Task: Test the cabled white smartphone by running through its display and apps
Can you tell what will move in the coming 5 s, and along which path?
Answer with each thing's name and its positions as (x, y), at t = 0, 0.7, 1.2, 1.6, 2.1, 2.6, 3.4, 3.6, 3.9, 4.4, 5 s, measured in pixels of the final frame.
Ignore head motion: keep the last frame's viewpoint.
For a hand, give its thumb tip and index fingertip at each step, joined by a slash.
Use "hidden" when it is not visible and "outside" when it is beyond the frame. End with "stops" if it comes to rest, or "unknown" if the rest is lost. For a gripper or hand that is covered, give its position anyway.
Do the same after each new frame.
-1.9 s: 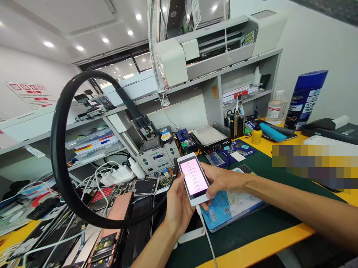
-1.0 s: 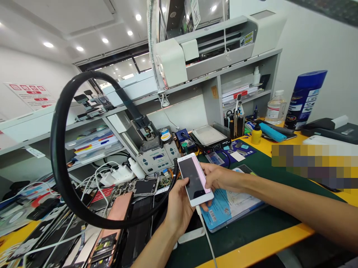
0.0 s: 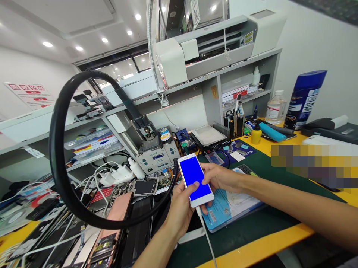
left hand: (197, 181)/(198, 175) (190, 179)/(200, 175) (197, 183)/(199, 175) (189, 178)/(200, 175) (196, 181)/(200, 177) (193, 181)/(199, 176) (200, 185)/(199, 175) (193, 184)/(197, 174) (201, 184)/(198, 174) stops

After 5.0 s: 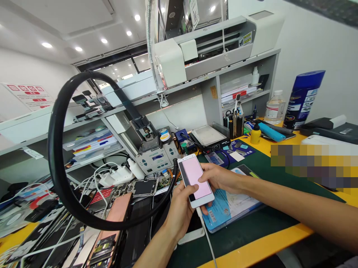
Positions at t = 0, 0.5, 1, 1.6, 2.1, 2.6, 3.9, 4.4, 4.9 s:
left hand: (198, 184)/(199, 176) (192, 184)/(198, 174) (200, 183)/(199, 175) (189, 181)/(197, 175) (187, 176)/(195, 172) (184, 175)/(193, 170) (187, 176)/(196, 171) stops
right hand: (198, 182)/(190, 174) (199, 182)/(191, 175) (198, 182)/(189, 174) (198, 181)/(189, 173) (202, 190)/(187, 173) (207, 200)/(186, 172) (200, 188)/(190, 174) (202, 188)/(189, 173) (198, 187)/(190, 175)

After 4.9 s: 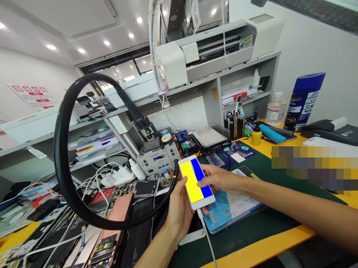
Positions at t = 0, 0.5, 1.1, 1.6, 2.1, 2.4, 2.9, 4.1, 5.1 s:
right hand: (198, 187)/(191, 175) (198, 187)/(191, 177) (199, 191)/(188, 176) (207, 191)/(186, 180) (206, 190)/(187, 179) (204, 190)/(189, 174) (202, 188)/(188, 172) (204, 187)/(190, 175) (205, 184)/(189, 174)

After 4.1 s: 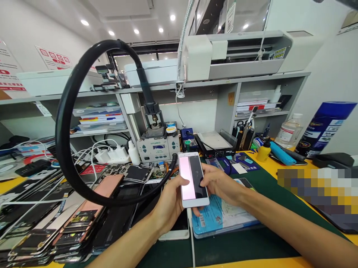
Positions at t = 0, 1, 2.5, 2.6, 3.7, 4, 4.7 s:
left hand: (190, 180)/(197, 174) (188, 180)/(198, 175) (182, 168)/(196, 165) stops
right hand: (201, 185)/(188, 170) (203, 182)/(187, 169) (196, 174)/(186, 169) (196, 179)/(186, 169) (200, 205)/(183, 167) (200, 200)/(182, 168) (197, 187)/(187, 170)

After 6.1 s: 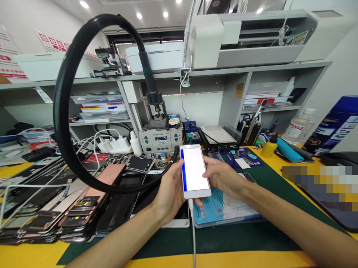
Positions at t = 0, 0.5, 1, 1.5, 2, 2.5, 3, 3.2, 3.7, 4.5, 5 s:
left hand: (184, 160)/(200, 161) (186, 162)/(199, 163) (192, 166)/(200, 166) (196, 170)/(201, 172) (192, 174)/(200, 169) (194, 175)/(198, 165) (201, 176)/(200, 167) (191, 173)/(199, 167) (197, 176)/(199, 166) (193, 174)/(200, 168) (201, 176)/(201, 169)
right hand: (199, 175)/(189, 162) (199, 177)/(189, 162) (199, 175)/(189, 160) (201, 176)/(190, 163) (200, 164)/(189, 161) (200, 162)/(189, 159) (200, 158)/(189, 162) (200, 158)/(188, 162) stops

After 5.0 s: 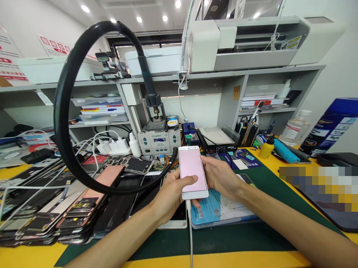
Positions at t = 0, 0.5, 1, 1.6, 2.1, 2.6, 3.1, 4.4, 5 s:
left hand: (198, 177)/(199, 170) (191, 174)/(198, 167) (188, 175)/(197, 167) (185, 175)/(196, 165) (186, 175)/(195, 165) (186, 175)/(198, 166) (181, 170)/(196, 162) (181, 163)/(197, 161) (182, 163)/(198, 161)
right hand: (199, 156)/(184, 163) (199, 156)/(184, 163) (198, 157)/(185, 162) (195, 162)/(187, 162) (197, 160)/(187, 163) (197, 160)/(185, 165) (198, 179)/(185, 163) (194, 171)/(186, 165) (196, 167)/(185, 164)

